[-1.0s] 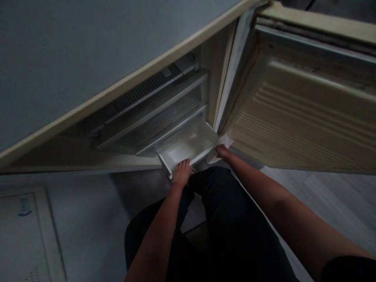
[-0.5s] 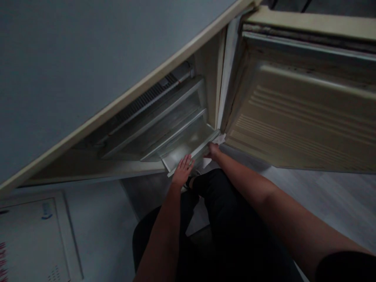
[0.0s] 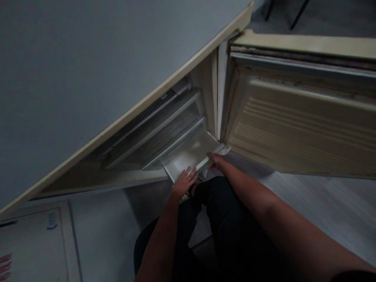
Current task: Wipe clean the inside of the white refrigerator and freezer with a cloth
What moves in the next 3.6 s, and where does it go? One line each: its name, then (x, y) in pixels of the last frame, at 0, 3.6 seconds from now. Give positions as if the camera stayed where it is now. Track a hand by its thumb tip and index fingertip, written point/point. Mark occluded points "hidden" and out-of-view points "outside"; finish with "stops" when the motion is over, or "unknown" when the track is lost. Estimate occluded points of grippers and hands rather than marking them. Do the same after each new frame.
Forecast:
white cloth: (221, 154) (174, 156)
clear plastic freezer drawer: (192, 154) (197, 146)
left hand: (189, 180)/(198, 175) (181, 180)/(163, 169)
right hand: (206, 153)/(209, 155) (181, 153)/(180, 155)

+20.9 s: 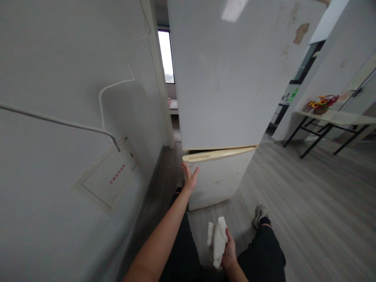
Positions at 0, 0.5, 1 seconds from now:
left hand: (197, 168)/(183, 162) (199, 164)/(186, 155) (187, 200)/(187, 199)

